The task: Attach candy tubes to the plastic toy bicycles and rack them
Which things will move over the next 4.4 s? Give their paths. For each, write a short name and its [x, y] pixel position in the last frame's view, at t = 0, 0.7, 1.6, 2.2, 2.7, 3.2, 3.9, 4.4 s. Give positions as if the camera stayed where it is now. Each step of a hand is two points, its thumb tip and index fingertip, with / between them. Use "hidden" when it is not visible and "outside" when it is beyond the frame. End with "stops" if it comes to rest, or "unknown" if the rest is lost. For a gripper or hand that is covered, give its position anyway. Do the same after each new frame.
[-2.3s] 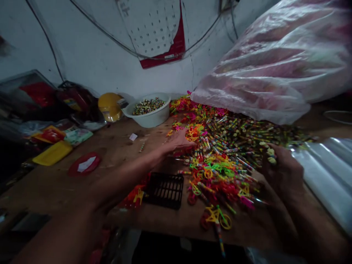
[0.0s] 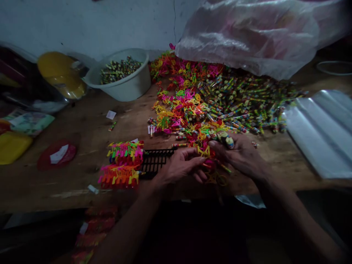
handful of candy tubes: [225, 140] [221, 167] [222, 199] [221, 193] [197, 152] [172, 130] [134, 161] [140, 169]
black slotted rack with toy bicycles: [147, 164] [147, 164] [147, 164] [147, 164] [150, 167] [116, 174] [89, 186] [82, 179]
yellow toy bicycle with red wheel: [207, 157] [195, 168] [196, 188] [203, 182] stops
yellow and pink toy bicycle: hidden hidden hidden hidden hidden hidden [133, 153] [123, 147]
left hand: [209, 158]/[209, 160] [191, 165]/[196, 165] [197, 186]/[198, 183] [158, 129]/[156, 125] [153, 136]/[150, 123] [110, 160]/[115, 152] [82, 171]/[90, 154] [115, 179]/[116, 165]
right hand: [211, 143]/[221, 151] [208, 168]/[201, 160] [222, 194]/[204, 180] [215, 186]/[205, 176] [196, 154]/[192, 149] [177, 132]/[180, 136] [134, 162]/[137, 159] [141, 174]/[139, 168]

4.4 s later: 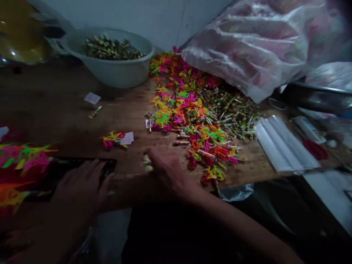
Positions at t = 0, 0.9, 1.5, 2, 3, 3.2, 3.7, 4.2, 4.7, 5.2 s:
handful of candy tubes: [147, 163] [212, 158] [197, 158] [232, 158] [223, 150] [229, 152] [220, 148] [217, 157] [212, 160] [212, 164]
black slotted rack with toy bicycles: [52, 178] [83, 176] stops
yellow toy bicycle with red wheel: [213, 175] [203, 161] hidden hidden hidden hidden hidden hidden hidden hidden
orange and yellow toy bicycle with lime wheel: hidden hidden hidden hidden [208, 153] [209, 156] [200, 149] [197, 153] [198, 159] [203, 160]
heap of toy bicycles with candy tubes: [209, 145] [196, 137] [165, 131] [170, 136] stops
left hand: [108, 177]/[108, 159] [210, 176]/[205, 151] [179, 157]/[172, 140] [205, 128]/[205, 123] [214, 143]/[216, 152] [210, 140]/[215, 153] [208, 153]/[203, 161] [199, 149]/[196, 149] [198, 156]/[198, 153] [203, 158]/[204, 155]
right hand: [150, 169]/[145, 163] [210, 158]/[207, 142] [195, 160]/[186, 144] [227, 155]/[223, 153] [213, 154]/[204, 146] [217, 155]/[211, 153] [211, 152]/[213, 157] [214, 161]/[206, 146] [209, 163]/[202, 156] [212, 167]/[209, 161]

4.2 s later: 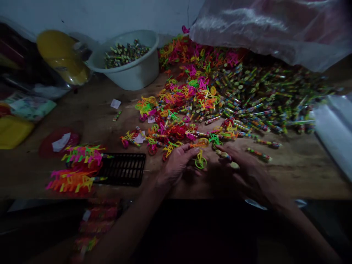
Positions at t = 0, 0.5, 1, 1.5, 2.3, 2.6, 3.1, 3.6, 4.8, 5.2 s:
handful of candy tubes: [228, 160] [219, 164] [218, 169] [227, 170] [232, 173] [234, 175] [259, 149] [246, 139] [219, 158] [229, 144]
orange and yellow toy bicycle with lime wheel: [200, 154] [200, 162] [206, 163] [210, 166] [211, 175] [195, 158] [162, 147] [162, 147] [162, 147] hidden
green toy bicycle: [214, 139] [214, 139] [214, 139] [214, 139] [214, 139] [214, 139] [214, 139] hidden [203, 147] [163, 147]
left hand: [202, 150]/[202, 149] [200, 158]/[203, 153] [207, 160]/[210, 157] [208, 163]/[211, 162] [214, 171]/[216, 168] [196, 153]/[194, 154] [209, 141]/[208, 133] [213, 134]/[217, 126] [214, 148]/[212, 151] [171, 146]/[162, 138]
right hand: [224, 165]/[214, 145] [215, 168]/[206, 159] [218, 172]/[214, 165] [226, 171]/[223, 163] [224, 182]/[214, 177] [233, 163]/[226, 153] [249, 148]/[242, 145] [236, 146]/[239, 134] [218, 165]/[215, 156] [227, 147]/[222, 140]

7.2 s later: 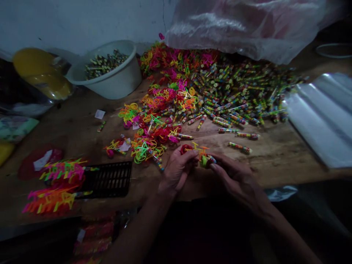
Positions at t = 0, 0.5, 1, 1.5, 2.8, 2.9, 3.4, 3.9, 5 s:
yellow and orange toy bicycle with red wheel: [197, 154] [211, 154] [203, 155] [205, 159] hidden hidden hidden hidden [153, 171]
heap of toy bicycles with candy tubes: [156, 139] [156, 139] [156, 139] [156, 139] [152, 137] [151, 138] [143, 141] [148, 148] [148, 148]
candy tube: [210, 160] [224, 155] [213, 151] [211, 160] [170, 171] stops
few candy tubes: hidden hidden hidden hidden [216, 155] [215, 157] [228, 160] hidden [236, 147]
left hand: [199, 151]/[196, 149] [209, 154]/[208, 154] [202, 153]/[205, 155] [203, 159]/[210, 158] [178, 141]/[180, 134] [182, 141]/[183, 134] [163, 155]/[166, 151] [187, 116]/[186, 105] [171, 98]/[172, 104]
right hand: [214, 167]/[206, 157] [220, 157]/[218, 163] [216, 155]/[208, 147] [214, 163]/[210, 158] [224, 161]/[218, 152] [224, 161]/[218, 155] [219, 161]/[215, 152] [222, 163]/[217, 158] [232, 153]/[230, 145]

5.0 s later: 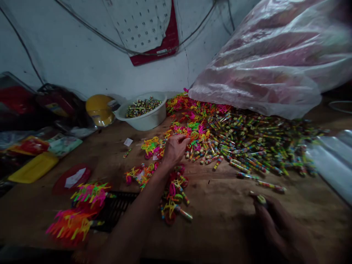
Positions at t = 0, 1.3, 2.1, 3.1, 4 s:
orange toy bicycle with lime and red wheels: [193, 136] [227, 196] [237, 206] [243, 195] hidden
few candy tubes: [259, 198] [239, 200] [242, 207] hidden hidden
left hand: [192, 140]/[193, 144] [228, 198]/[230, 201] [241, 210]/[243, 213] [240, 201]/[239, 197] [219, 202]/[216, 176]
right hand: [256, 206]/[252, 194] [244, 208]/[238, 199] [249, 216]/[244, 210] [245, 212]/[240, 207] unknown

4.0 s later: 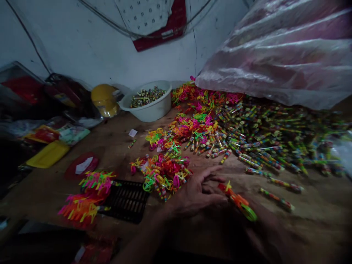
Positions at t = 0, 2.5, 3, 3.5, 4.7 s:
pink and orange toy bicycle: hidden [185, 128] [185, 127] [203, 151] [222, 175]
few candy tubes: hidden hidden [266, 201] [254, 173] [242, 168]
left hand: [227, 199]/[224, 171] [185, 132]/[189, 125] [187, 125]/[188, 123] [196, 140]/[199, 140] [223, 169]/[217, 165]

